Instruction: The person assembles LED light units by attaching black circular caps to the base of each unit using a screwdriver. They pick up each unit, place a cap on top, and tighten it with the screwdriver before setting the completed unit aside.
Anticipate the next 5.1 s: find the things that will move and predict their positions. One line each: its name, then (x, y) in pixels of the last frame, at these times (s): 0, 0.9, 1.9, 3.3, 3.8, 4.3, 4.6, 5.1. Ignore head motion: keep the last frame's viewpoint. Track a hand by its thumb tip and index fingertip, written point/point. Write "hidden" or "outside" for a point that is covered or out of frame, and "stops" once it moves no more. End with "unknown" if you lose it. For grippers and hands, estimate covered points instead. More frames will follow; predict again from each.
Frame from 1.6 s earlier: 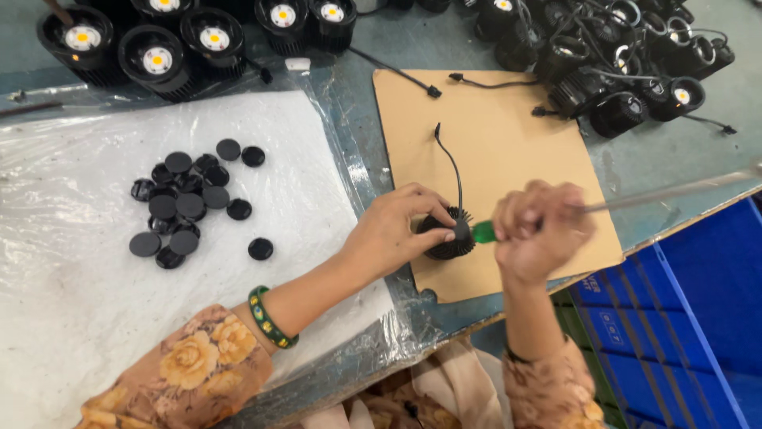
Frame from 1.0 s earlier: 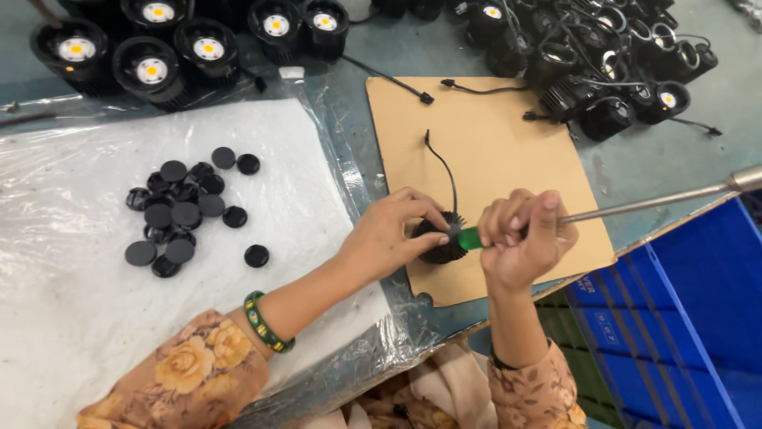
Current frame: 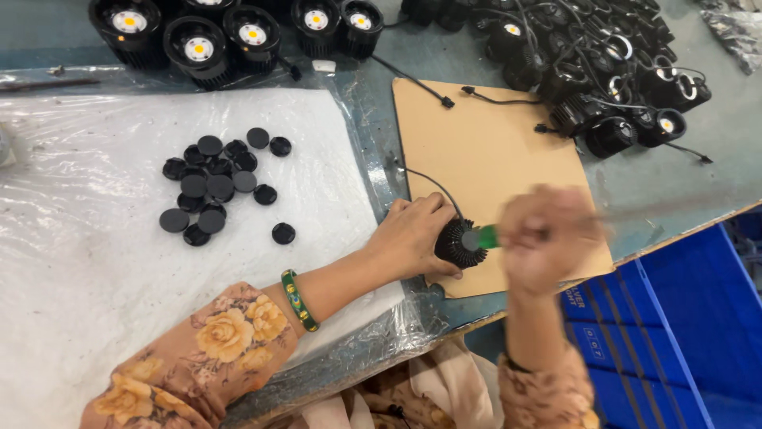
green-handled screwdriver: (571, 224) (544, 203) (533, 202) (527, 211) (515, 213) (507, 211) (502, 207) (514, 200)
black LED light unit with cable: (460, 243) (458, 240) (366, 116) (332, 6) outside stops
black LED light unit with cable: (421, 8) (421, 8) (421, 8) (421, 8) (421, 8) outside (427, 16) (441, 183)
left hand: (456, 282)/(451, 223) (457, 275)/(451, 220) (358, 150)/(363, 92) (342, 52)/(356, 7) (330, 28)/outside (413, 18)/outside (415, 39)/(417, 22) (423, 150)/(425, 163)
right hand: (585, 207)/(554, 228) (540, 181)/(524, 208) (527, 191)/(519, 211) (523, 202)/(516, 221) (507, 206)/(499, 226) (497, 204)/(489, 224) (494, 200)/(486, 219) (507, 192)/(498, 209)

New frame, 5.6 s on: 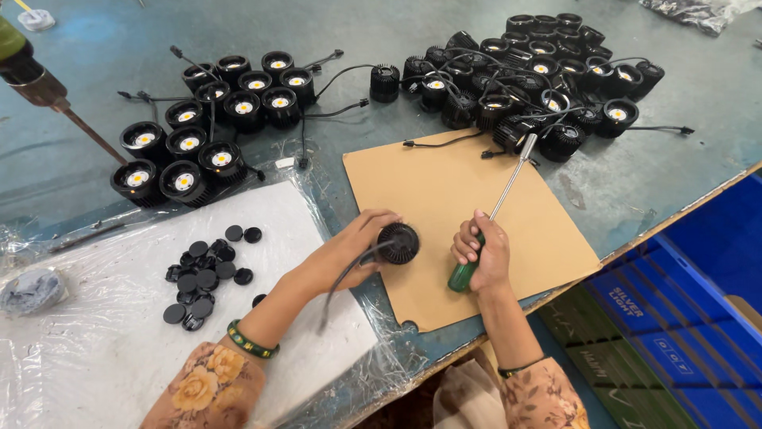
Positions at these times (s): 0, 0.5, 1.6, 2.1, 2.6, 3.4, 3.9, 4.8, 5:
green-handled screwdriver: (491, 218) (499, 221) (500, 223) (506, 226) (499, 232) (496, 236) (497, 236) (504, 229) (502, 230)
black LED light unit with cable: (396, 243) (411, 255) (418, 271) (414, 270) (414, 270) (412, 266) (415, 274) (426, 271) (426, 271)
black circular cap: (260, 302) (260, 302) (260, 302) (260, 302) (260, 302) (260, 302) (260, 302) (264, 302) (295, 310)
left hand: (380, 265)/(398, 220) (410, 285)/(407, 238) (426, 260)/(406, 257) (372, 257)/(362, 237) (319, 320)/(314, 293) (402, 300)/(413, 261) (407, 308)/(412, 246) (275, 322)/(274, 299) (295, 323)/(293, 311)
right hand: (482, 212)/(479, 232) (491, 217)/(487, 238) (492, 216)/(489, 237) (496, 223)/(493, 243) (488, 231)/(488, 246) (483, 232)/(484, 250) (485, 233)/(485, 250) (491, 225)/(492, 241) (491, 228)/(489, 242)

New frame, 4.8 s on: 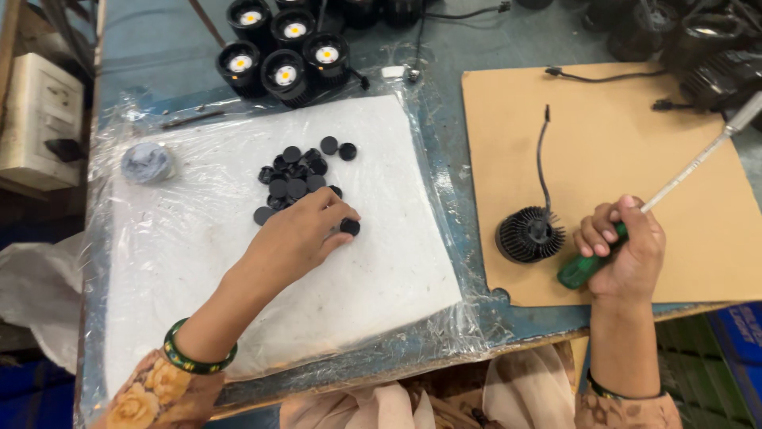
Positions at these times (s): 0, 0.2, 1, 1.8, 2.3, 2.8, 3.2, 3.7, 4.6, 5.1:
green-handled screwdriver: (645, 209) (642, 209) (644, 210) (613, 210) (594, 214) (594, 216) (593, 217) (600, 218) (602, 220) (713, 246)
black LED light unit with cable: (530, 235) (530, 235) (530, 235) (505, 235) (489, 237) (489, 238) (489, 238) (495, 241) (495, 241) (511, 247)
black circular cap: (349, 226) (376, 243) (361, 214) (527, 228) (524, 229) (527, 227) (530, 228) (531, 230) (530, 230) (543, 236)
left hand: (352, 246)/(355, 222) (372, 252)/(371, 240) (342, 226)/(373, 221) (517, 248)/(528, 223) (501, 243)/(509, 219) (506, 239)/(508, 219) (507, 237)/(510, 219) (510, 244)/(513, 221) (510, 243)/(514, 222) (526, 253)/(535, 232)
right hand: (628, 200)/(621, 220) (626, 203)/(616, 219) (628, 200)/(619, 220) (592, 201)/(586, 220) (572, 205)/(567, 226) (573, 206)/(569, 227) (573, 206)/(570, 229) (581, 209)/(573, 230) (584, 209)/(575, 230) (703, 229)/(656, 254)

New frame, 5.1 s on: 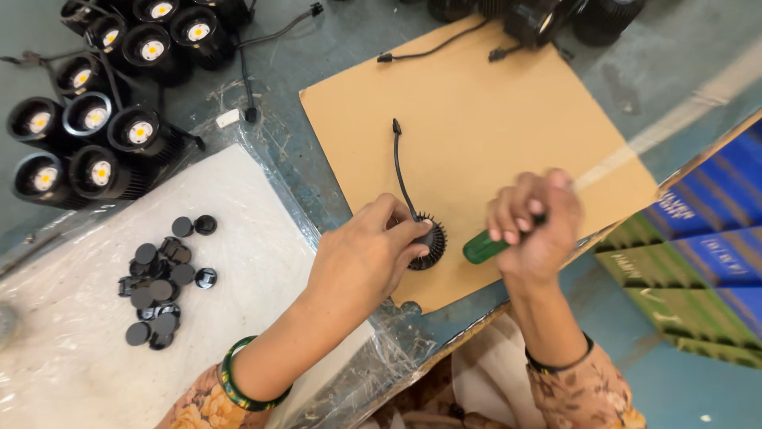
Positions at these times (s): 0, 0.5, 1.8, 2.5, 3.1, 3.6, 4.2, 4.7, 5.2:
green-handled screwdriver: (577, 182) (634, 202) (604, 193) (512, 200) (484, 202) (476, 196) (488, 190) (486, 200) (670, 254)
black LED light unit with cable: (420, 242) (435, 237) (439, 240) (432, 243) (426, 245) (433, 242) (441, 242) (433, 246) (431, 251)
black circular cap: (425, 236) (440, 231) (445, 236) (439, 235) (431, 237) (443, 233) (453, 232) (446, 242) (441, 250)
left hand: (425, 251)/(426, 228) (445, 241)/(431, 189) (448, 244)/(433, 181) (438, 239)/(434, 223) (427, 253)/(424, 227) (408, 226)/(425, 215) (446, 252)/(437, 225) (440, 261)/(433, 232) (434, 265)/(436, 236)
right hand: (563, 170)/(538, 206) (670, 171)/(574, 218) (578, 168)/(550, 218) (494, 199)/(484, 202) (453, 222)/(448, 210) (455, 224)/(449, 209) (467, 224)/(462, 205) (461, 237)/(459, 217) (731, 225)/(624, 239)

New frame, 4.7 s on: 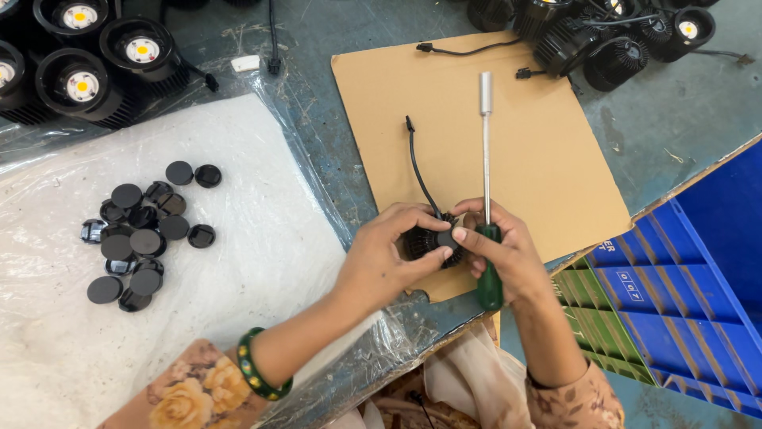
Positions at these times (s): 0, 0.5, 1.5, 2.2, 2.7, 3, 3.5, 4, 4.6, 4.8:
green-handled screwdriver: (487, 205) (664, 275) (569, 222) (688, 280) (648, 269) (625, 271) (555, 254) (663, 283) (643, 282) (569, 226)
black LED light unit with cable: (433, 241) (438, 244) (438, 244) (440, 244) (441, 244) (443, 246) (451, 256) stops
black circular cap: (448, 238) (449, 244) (451, 241) (454, 243) (454, 242) (458, 245) (467, 253) (466, 252) stops
left hand: (446, 255)/(442, 227) (442, 258)/(444, 231) (447, 258)/(446, 232) (445, 257)/(446, 231) (447, 260)/(448, 228) (433, 281)/(455, 205) (462, 295)/(452, 224) stops
right hand: (459, 236)/(457, 217) (717, 257)/(627, 257) (635, 213)/(564, 238) (748, 278)/(648, 289) (651, 249)/(589, 274) (630, 248)/(577, 282) (624, 235)/(567, 277) (714, 235)/(624, 271) (661, 217)/(597, 254) (544, 205)/(533, 238)

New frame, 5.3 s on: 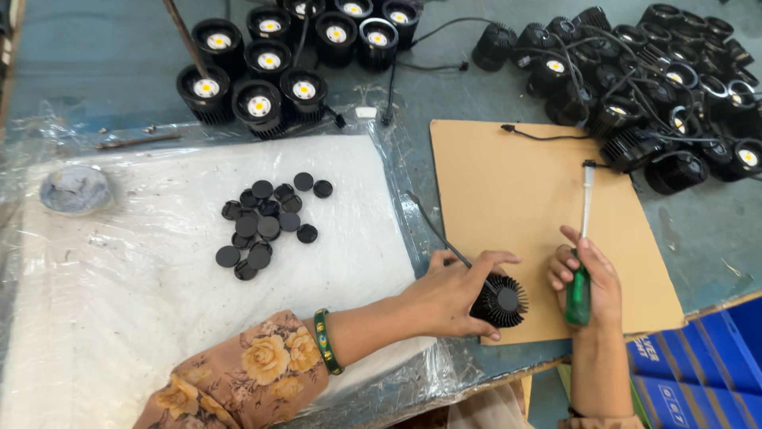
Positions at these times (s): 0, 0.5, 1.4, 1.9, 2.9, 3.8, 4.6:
green-handled screwdriver: (583, 244) (568, 239) (573, 242) (568, 240) (534, 243) (543, 231) (553, 242)
black LED light unit with cable: (498, 302) (455, 219) (444, 188) (323, 72) (336, 66) stops
black LED light unit with cable: (493, 46) (493, 46) (493, 46) (493, 46) (493, 46) (466, 177) (500, 290)
left hand: (496, 345)/(511, 257) (437, 243)/(460, 189) (426, 207)/(441, 158) (334, 76)/(352, 44) (442, 86)/(444, 50) (484, 80)/(511, 76) (497, 268)/(502, 163)
right hand: (589, 239)/(574, 228) (554, 241)/(547, 227) (561, 243)/(554, 229) (558, 239)/(550, 226) (515, 249)/(514, 235) (523, 234)/(521, 222) (534, 245)/(532, 233)

